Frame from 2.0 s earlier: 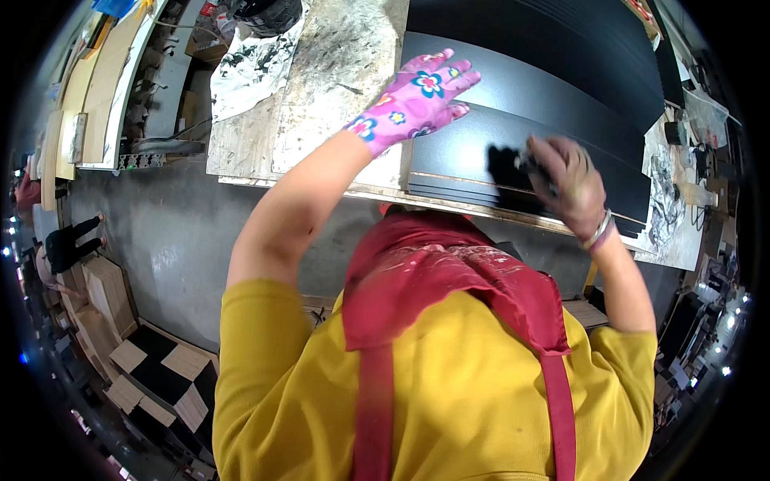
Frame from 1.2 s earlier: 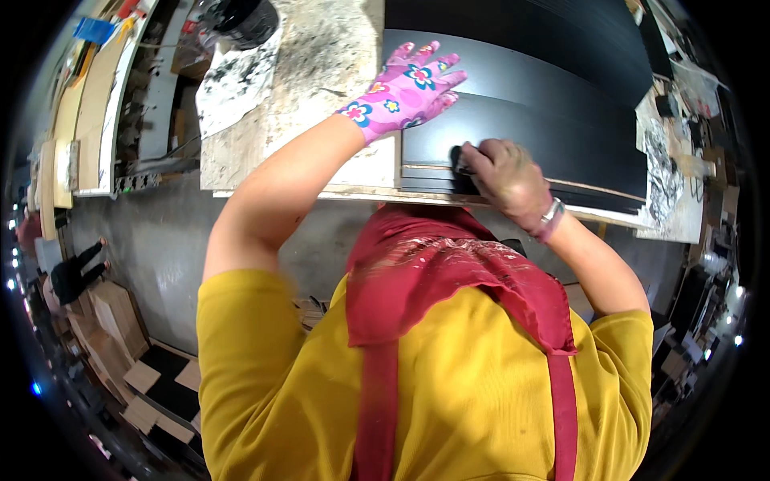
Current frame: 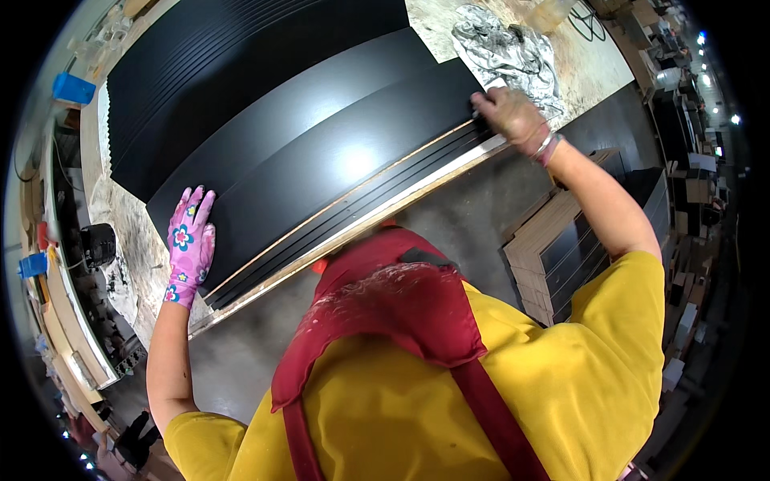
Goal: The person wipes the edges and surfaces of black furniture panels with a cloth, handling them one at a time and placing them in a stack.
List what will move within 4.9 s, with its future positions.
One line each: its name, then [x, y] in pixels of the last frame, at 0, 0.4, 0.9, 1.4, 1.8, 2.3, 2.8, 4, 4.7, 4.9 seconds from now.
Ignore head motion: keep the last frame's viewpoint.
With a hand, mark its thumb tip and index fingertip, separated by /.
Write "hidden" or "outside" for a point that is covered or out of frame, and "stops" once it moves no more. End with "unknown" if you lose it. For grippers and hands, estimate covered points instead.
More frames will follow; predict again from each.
small stained sanding sponge: [480, 109] [487, 108] [237, 194] [159, 204] [123, 273] [119, 248] stops
stained white cloth: [505, 54] [505, 54] [505, 54] [505, 54] [505, 54] [505, 54] [494, 46] [518, 66] [158, 272] [164, 259]
left hand: [206, 227]/[209, 194] [205, 228]/[209, 192] [311, 235]/[290, 193] [315, 236]/[290, 193] [316, 244]/[303, 202] [310, 216]/[288, 176] [283, 193]/[268, 157] [278, 197]/[268, 164] [315, 201]/[292, 166] [316, 190]/[304, 170]
right hand: [489, 111]/[476, 98] [497, 120]/[482, 98] [248, 200]/[220, 187] [156, 208]/[151, 203] [118, 279]/[116, 264] [483, 45]/[485, 29] [509, 74]/[525, 58] [499, 85]/[500, 63] [222, 317]/[184, 322] [220, 272]/[193, 296]

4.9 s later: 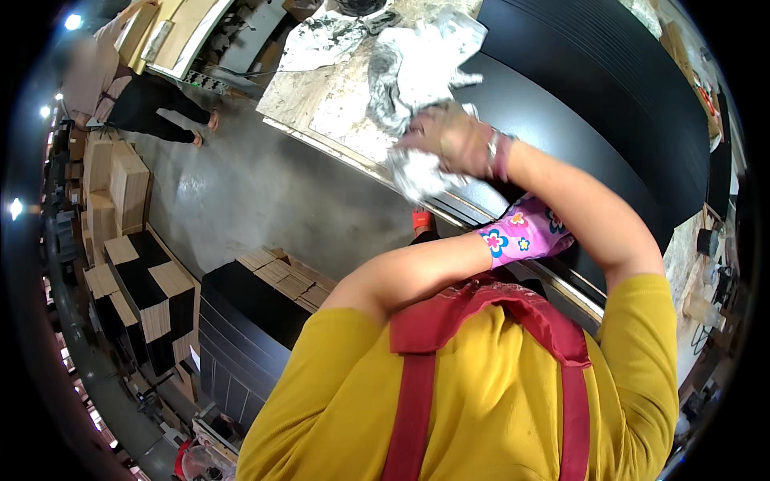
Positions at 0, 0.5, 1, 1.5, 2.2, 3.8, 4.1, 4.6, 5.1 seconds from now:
stained white cloth: [419, 90] [426, 66] [637, 212] [687, 275] [677, 242] [571, 298] [617, 204] [674, 301] [469, 128]
long black grooved panel: [571, 136] [571, 136] [571, 136] [571, 136] [594, 129] [595, 108] stops
long black grooved panel: [529, 202] [529, 202] [529, 202] [529, 202] [529, 202] [557, 179] [550, 176] [553, 185] [554, 189]
left hand: [572, 237]/[580, 218] [572, 242]/[578, 225] [603, 221]/[603, 205] [479, 42]/[456, 20] [467, 12]/outside [596, 162]/[590, 146] [509, 108]/[509, 98] [471, 88]/[474, 82] [453, 93]/[461, 92]
right hand: [438, 164]/[397, 144] [428, 103]/[409, 76] [719, 238]/[712, 201] [689, 292]/[684, 275] [678, 250]/[680, 239] [586, 276]/[584, 254] [590, 239]/[611, 207] [680, 292]/[688, 292] [439, 158]/[424, 112]

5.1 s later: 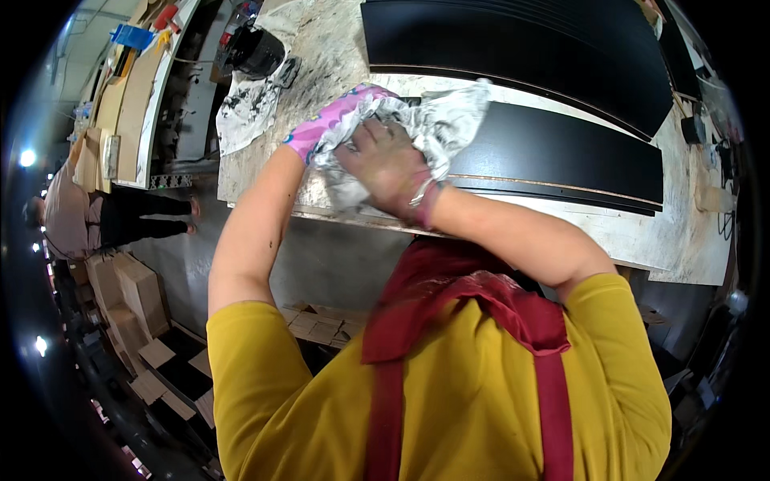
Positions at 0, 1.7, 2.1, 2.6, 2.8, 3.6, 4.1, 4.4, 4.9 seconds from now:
small stained sanding sponge: [289, 72] [634, 177] [667, 203] [636, 191] [651, 195] [435, 164] [389, 133] [555, 111] [292, 92]
stained white cloth: [403, 138] [671, 178] stops
left hand: [378, 110]/[387, 104] [436, 112]/[444, 82] [416, 106]/[421, 93] [410, 104]/[415, 91] [398, 109]/[407, 85] [410, 108]/[409, 91] [409, 105]/[416, 88] [446, 150]/[455, 106] [499, 195]/[513, 155]
right hand: [388, 178]/[355, 144] [628, 194]/[636, 174] [662, 216]/[667, 195] [637, 203]/[638, 179] [650, 207]/[654, 185] [456, 168]/[450, 157] [418, 147]/[402, 119] [562, 131]/[561, 107] [295, 110]/[291, 88]

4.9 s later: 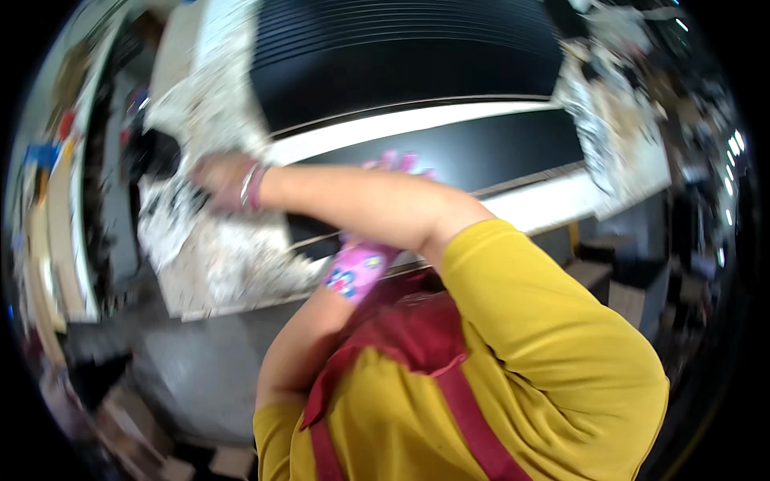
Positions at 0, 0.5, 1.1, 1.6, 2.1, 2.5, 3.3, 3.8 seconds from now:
stained white cloth: [590, 126] [590, 126] [591, 110] [546, 85] [576, 142] [613, 119] [602, 131] [602, 131]
left hand: [432, 216]/[432, 173] [295, 177]/[270, 151] [261, 150]/[226, 137] [251, 97]/[227, 102] [272, 211]/[246, 209] [261, 203]/[245, 184] [297, 188]/[277, 164] [304, 183]/[294, 159]
right hand: [210, 206]/[198, 182] [571, 140]/[589, 119] [601, 104]/[609, 103] [551, 75]/[547, 62] [584, 129]/[576, 112] [652, 122]/[657, 117] [428, 92]/[407, 72] [210, 181]/[200, 170]

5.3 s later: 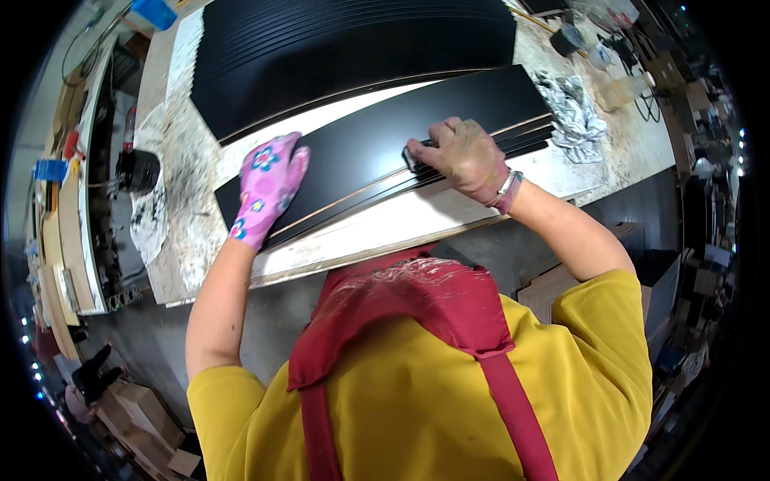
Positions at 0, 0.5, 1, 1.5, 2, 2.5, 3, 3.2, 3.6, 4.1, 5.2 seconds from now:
small stained sanding sponge: [417, 156] [569, 105] [573, 121] [527, 54] [525, 60] [555, 106] [578, 122] [564, 127] [565, 127] [489, 140] [255, 227]
long black grooved panel: [351, 64] [351, 64] [351, 64] [351, 64] [356, 63] [368, 75] stops
long black grooved panel: [385, 144] [414, 136] [416, 139] [398, 166] [398, 166] [396, 168] [408, 153] [395, 147] stops
left hand: [302, 150]/[296, 135] [291, 156]/[290, 140] [450, 108]/[431, 93] [214, 109]/[183, 122] [205, 107]/[193, 113] [231, 219]/[210, 214] [282, 169]/[281, 133] [279, 172]/[278, 136] [280, 171]/[278, 134] [259, 175]/[255, 147] [259, 166]/[266, 151]
right hand: [437, 156]/[418, 147] [572, 110]/[565, 102] [582, 128]/[572, 119] [542, 65]/[529, 56] [532, 49]/[525, 43] [570, 117]/[559, 105] [579, 135]/[577, 108] [572, 140]/[566, 116] [571, 139]/[562, 122] [508, 144]/[492, 128] [269, 226]/[268, 221]

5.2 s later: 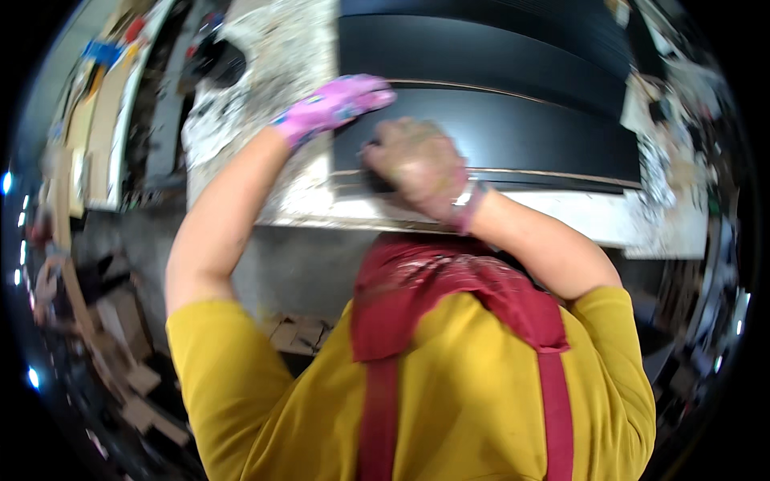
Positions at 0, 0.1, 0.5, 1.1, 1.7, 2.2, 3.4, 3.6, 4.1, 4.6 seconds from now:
small stained sanding sponge: [371, 162] [402, 158] [602, 169] [636, 123] [611, 85] [636, 150] [621, 179] [556, 173] [331, 161] [511, 165]
long black grooved panel: [493, 55] [493, 55] [493, 55] [493, 55] [498, 60] [490, 36] stops
left hand: [386, 103]/[388, 92] [376, 104]/[369, 93] [351, 102]/[346, 93] [302, 50]/[292, 46] [317, 45]/[291, 42] [313, 113]/[297, 70] [391, 94]/[394, 85] [398, 94]/[398, 84] [420, 92]/[416, 86] [407, 90]/[412, 91]
right hand: [388, 166]/[388, 162] [417, 165]/[409, 153] [611, 175]/[606, 161] [639, 130]/[634, 126] [613, 87]/[605, 88] [641, 161]/[634, 151] [628, 195]/[628, 170] [571, 185]/[564, 159] [342, 170]/[344, 157] [529, 169]/[523, 157]

